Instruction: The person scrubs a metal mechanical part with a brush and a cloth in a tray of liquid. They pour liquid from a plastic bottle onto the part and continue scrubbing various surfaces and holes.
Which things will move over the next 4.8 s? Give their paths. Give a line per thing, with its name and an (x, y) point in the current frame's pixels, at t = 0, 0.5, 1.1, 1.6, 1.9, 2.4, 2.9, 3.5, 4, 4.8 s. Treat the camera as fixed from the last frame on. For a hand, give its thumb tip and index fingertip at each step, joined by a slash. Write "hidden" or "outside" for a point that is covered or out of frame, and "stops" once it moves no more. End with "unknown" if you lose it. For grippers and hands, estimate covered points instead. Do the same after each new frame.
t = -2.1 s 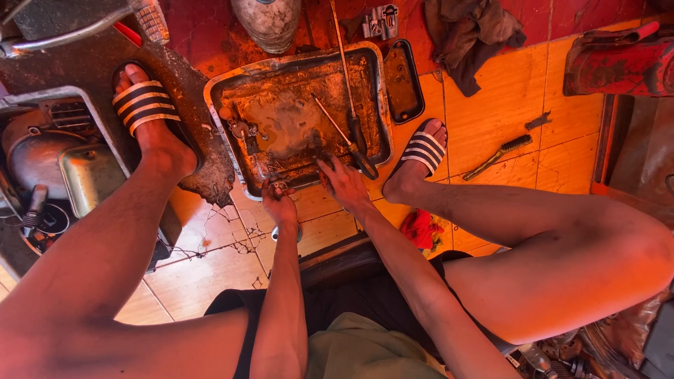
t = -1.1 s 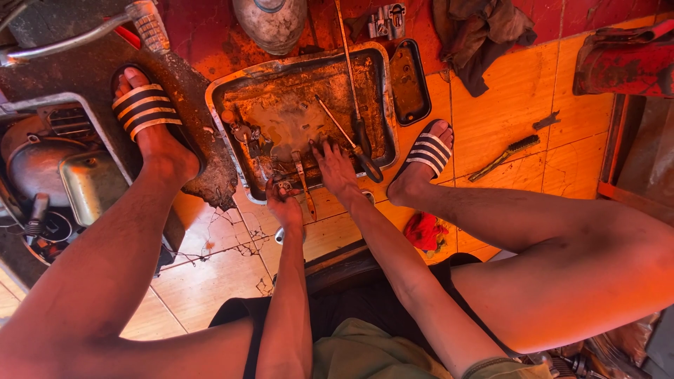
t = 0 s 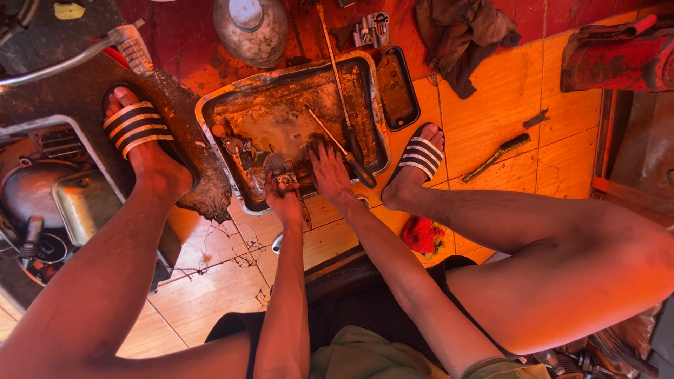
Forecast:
short black-handled screwdriver: (343, 151) (343, 151) (338, 150) (335, 150) (330, 152) (313, 162) stops
small metal carburetor piece: (284, 182) (285, 171) (287, 174) (286, 177) (286, 179) (285, 180) (272, 190) (274, 190) hidden hidden
left hand: (280, 184)/(271, 171) (283, 169)/(275, 156) (284, 174)/(276, 160) (282, 179)/(274, 166) (283, 179)/(275, 167) (279, 181)/(271, 169) (270, 186)/(258, 179) (282, 194)/(265, 183) (301, 200)/(284, 182) (301, 196)/(286, 186)
right hand: (319, 174)/(312, 151) (316, 168)/(322, 138) (318, 180)/(318, 152) (345, 172)/(347, 153) (340, 176)/(345, 154) (320, 191)/(328, 164) (307, 204)/(303, 199) (312, 211)/(290, 197) (313, 211)/(297, 193) (309, 209)/(296, 193)

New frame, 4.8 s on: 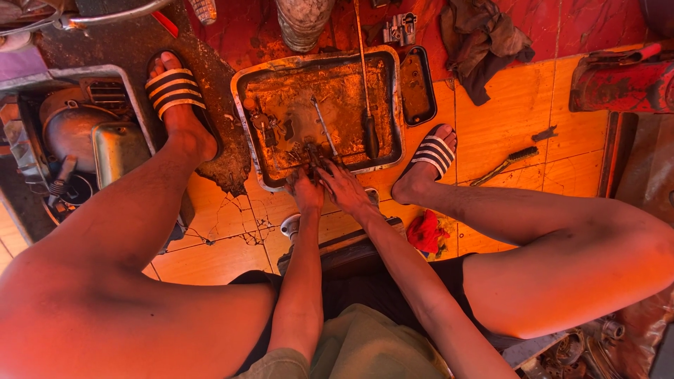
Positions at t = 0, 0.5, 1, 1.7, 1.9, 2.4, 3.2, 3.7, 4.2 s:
left hand: (318, 179)/(305, 168) (296, 168)/(292, 164) (298, 153)/(285, 139) (288, 148)/(276, 121) (292, 156)/(286, 134) (295, 156)/(285, 132) (329, 75)/(333, 56) (389, 31)/(394, 15) (391, 46)/(398, 13)
right hand: (326, 188)/(316, 170) (321, 183)/(316, 170) (327, 194)/(316, 170) (303, 159)/(296, 138) (299, 157)/(295, 137) (313, 175)/(308, 157) (361, 106)/(364, 82) (409, 45)/(428, 9) (401, 49)/(416, 9)

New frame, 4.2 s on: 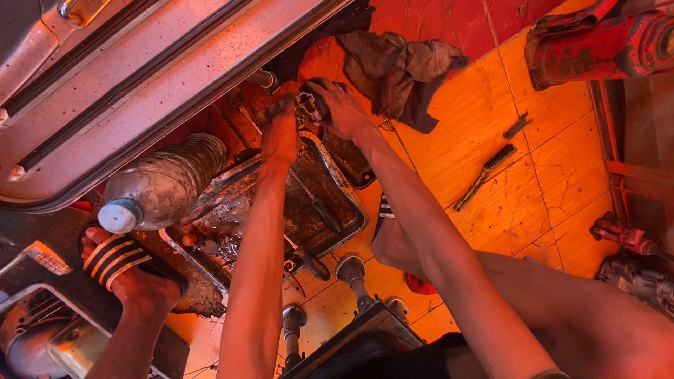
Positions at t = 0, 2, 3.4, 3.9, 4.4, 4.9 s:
metal carburetor body: (307, 106) (215, 282) outside (243, 369) outside outside
red-handled paintbrush: (294, 280) (273, 269) outside outside outside outside
left hand: (300, 126)/(292, 93) (117, 308)/(81, 281) outside/(165, 358) outside/(191, 332) outside/(222, 342) outside/(235, 347)
right hand: (311, 127)/(308, 82) (279, 288)/(264, 282) outside outside outside outside

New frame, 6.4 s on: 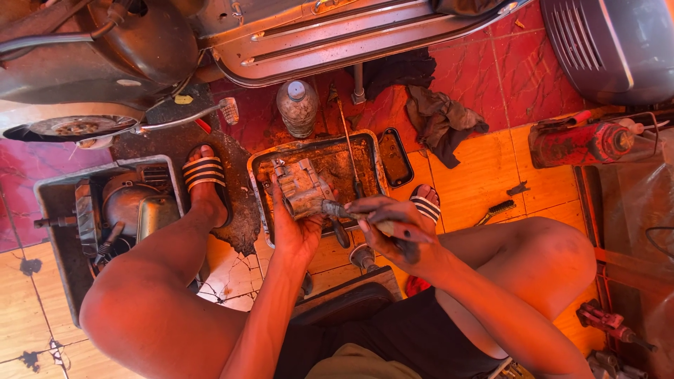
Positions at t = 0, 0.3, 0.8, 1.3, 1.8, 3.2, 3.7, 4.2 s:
metal carburetor body: (302, 189) (301, 194) (314, 203) (300, 209) (291, 201) (296, 181) (296, 181) (293, 187)
red-handled paintbrush: (374, 221) (382, 199) (386, 202) (383, 200) (380, 225) (374, 213) (381, 205) (391, 197)
left hand: (270, 179)/(306, 179) (273, 180)/(299, 180) (291, 167)/(299, 180) (279, 170)/(305, 177) (266, 189)/(297, 172) (267, 182)/(294, 186) (267, 174)/(291, 177) (259, 175)/(284, 172)
right hand: (356, 222)/(369, 223) (364, 199)/(378, 200) (368, 199)/(381, 196) (372, 198)/(387, 197) (366, 222)/(379, 227) (354, 216)/(366, 217) (363, 206)/(374, 207) (372, 195)/(383, 190)

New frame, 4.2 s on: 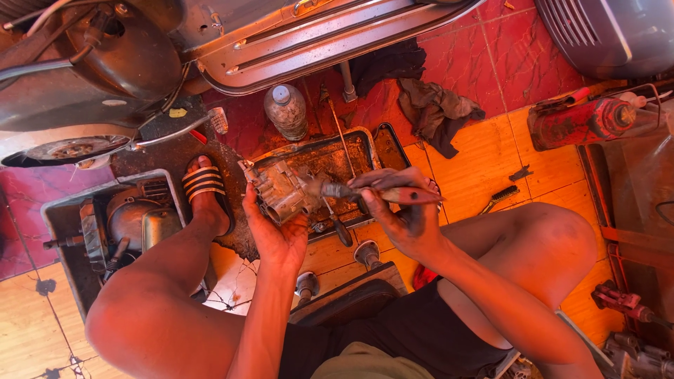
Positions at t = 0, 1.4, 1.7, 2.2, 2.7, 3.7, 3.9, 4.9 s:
metal carburetor body: (282, 191) (275, 215) (270, 212) (296, 200) (306, 202) (320, 203) (317, 201) (299, 197)
red-handled paintbrush: (374, 194) (373, 212) (369, 223) (351, 226) (349, 217) (349, 199) (341, 213) (351, 206)
left hand: (247, 181)/(273, 176) (244, 207)/(275, 183) (239, 212)/(269, 185) (265, 194)/(289, 187) (268, 195)/(285, 192) (300, 188)/(304, 174) (297, 192)/(303, 178) (260, 197)/(289, 184)
right hand: (355, 193)/(365, 187) (355, 214)/(366, 210) (357, 222)/(367, 224) (339, 221)/(351, 223) (337, 216)/(344, 213) (333, 209)/(334, 197) (335, 219)/(332, 208) (333, 217)/(341, 212)

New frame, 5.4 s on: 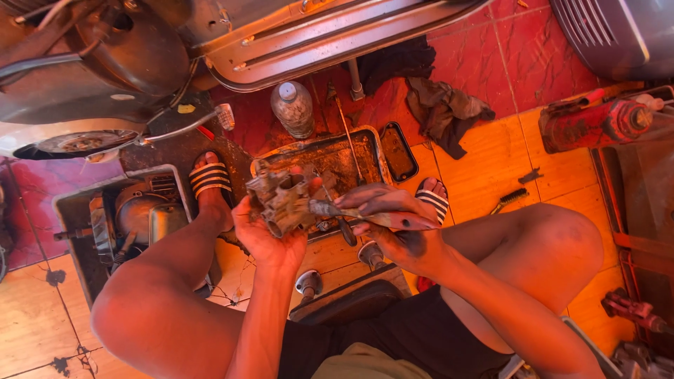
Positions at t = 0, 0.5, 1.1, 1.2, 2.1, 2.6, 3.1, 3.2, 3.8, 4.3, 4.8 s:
metal carburetor body: (285, 197) (327, 191) (327, 196) (326, 193) (324, 193) (307, 187) (298, 189) (294, 191) (288, 189) (286, 192) (290, 200)
red-handled paintbrush: (369, 216) (379, 199) (370, 213) (373, 212) (372, 233) (353, 241) (351, 245) (349, 245) (359, 251) (356, 252) (380, 217)
left hand: (249, 192)/(271, 170) (298, 193)/(303, 181) (300, 190)/(314, 169) (299, 195)/(312, 176) (287, 193)/(304, 171) (265, 190)/(282, 165) (265, 191)/(290, 179) (260, 190)/(285, 179) (258, 188)/(283, 180) (251, 184)/(278, 176) (258, 191)/(281, 173)
right hand: (355, 228)/(361, 209) (363, 209)/(369, 199) (351, 218)/(358, 212) (350, 222)/(356, 216) (347, 244)/(357, 237) (349, 251)/(341, 241) (346, 257)/(346, 248) (346, 255)/(345, 249) (347, 262)/(349, 257) (339, 266)/(345, 253) (362, 227)/(372, 217)

